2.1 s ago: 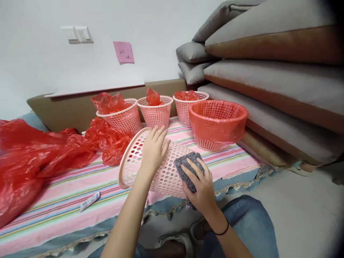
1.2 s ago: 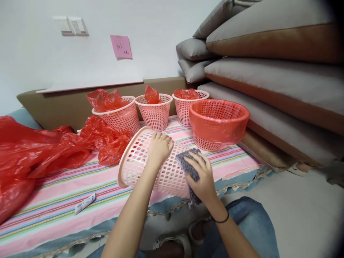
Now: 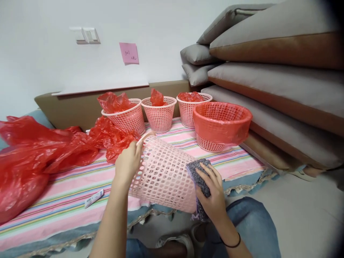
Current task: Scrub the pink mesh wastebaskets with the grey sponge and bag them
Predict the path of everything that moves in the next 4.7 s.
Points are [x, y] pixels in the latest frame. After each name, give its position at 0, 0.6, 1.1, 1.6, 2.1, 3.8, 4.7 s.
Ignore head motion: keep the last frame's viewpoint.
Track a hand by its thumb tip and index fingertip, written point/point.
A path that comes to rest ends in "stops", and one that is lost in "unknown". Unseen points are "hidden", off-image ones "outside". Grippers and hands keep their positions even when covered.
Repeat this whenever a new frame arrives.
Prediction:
pink mesh wastebasket: [161, 173] [167, 176] [170, 179] [168, 186] [173, 181] hidden [159, 162]
grey sponge cloth: [200, 183] [203, 165] [208, 177] [208, 170] [211, 173] [213, 168] [237, 206]
left hand: [139, 141]/[138, 147] [131, 211]/[141, 210] [136, 175]/[138, 170] [145, 228]/[145, 216] [148, 172]/[151, 181] unknown
right hand: [199, 184]/[196, 170] [201, 158]/[199, 147] [207, 173]/[207, 160] [205, 160]/[203, 149] [209, 165]/[208, 153] [206, 157]/[201, 152] [240, 191]/[233, 194]

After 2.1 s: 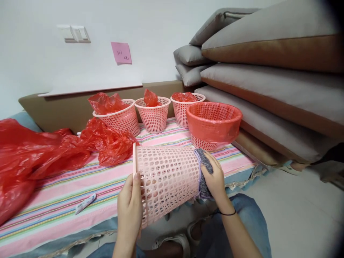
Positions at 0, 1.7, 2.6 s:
pink mesh wastebasket: [166, 183] hidden [151, 164]
grey sponge cloth: [204, 172] [207, 168] [230, 204]
right hand: [202, 164]/[202, 153] [200, 156]/[195, 152] [232, 189]/[225, 192]

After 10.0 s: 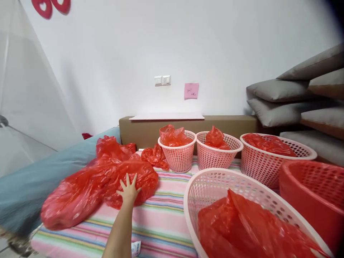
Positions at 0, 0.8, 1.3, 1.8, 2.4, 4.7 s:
pink mesh wastebasket: hidden hidden [242, 228] [263, 250] [245, 237] [248, 249]
red plastic bag: hidden hidden [246, 228] [272, 250] [260, 246] [246, 247]
red plastic bag: [132, 183] [132, 185] [138, 200] stops
left hand: [140, 187]/[136, 175] [145, 187]/[139, 177] [172, 184]/[176, 172] outside [206, 229]/[196, 227] unknown

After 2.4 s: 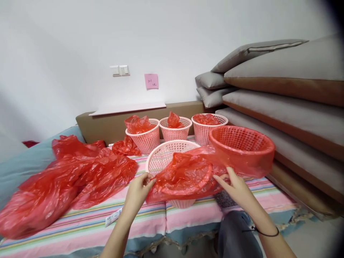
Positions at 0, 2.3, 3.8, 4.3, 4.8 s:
pink mesh wastebasket: [177, 174] [185, 183] [191, 209] [190, 207] [190, 205]
red plastic bag: [184, 176] [186, 183] [192, 210] [197, 211] [192, 208]
right hand: [215, 175]/[219, 174] [194, 153]/[192, 142] [180, 203]/[164, 188] [179, 213]/[164, 185] [178, 214]/[163, 186]

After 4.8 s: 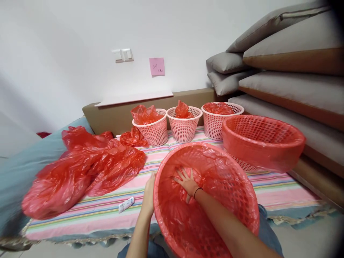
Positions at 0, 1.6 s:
pink mesh wastebasket: [205, 199] [190, 204]
red plastic bag: [204, 199] [189, 206]
left hand: [155, 170]/[161, 167] [207, 182]/[203, 179]
right hand: [188, 203]/[172, 177] [247, 203]/[249, 182]

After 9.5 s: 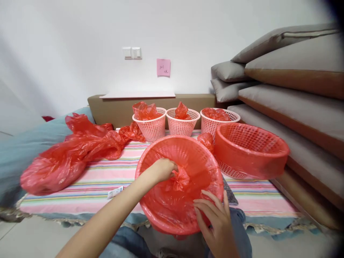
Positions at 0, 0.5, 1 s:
pink mesh wastebasket: [179, 184] [177, 185] [186, 200]
red plastic bag: [180, 184] [176, 185] [190, 198]
right hand: [197, 210]/[193, 208] [181, 186]/[174, 183] [177, 196]/[165, 173]

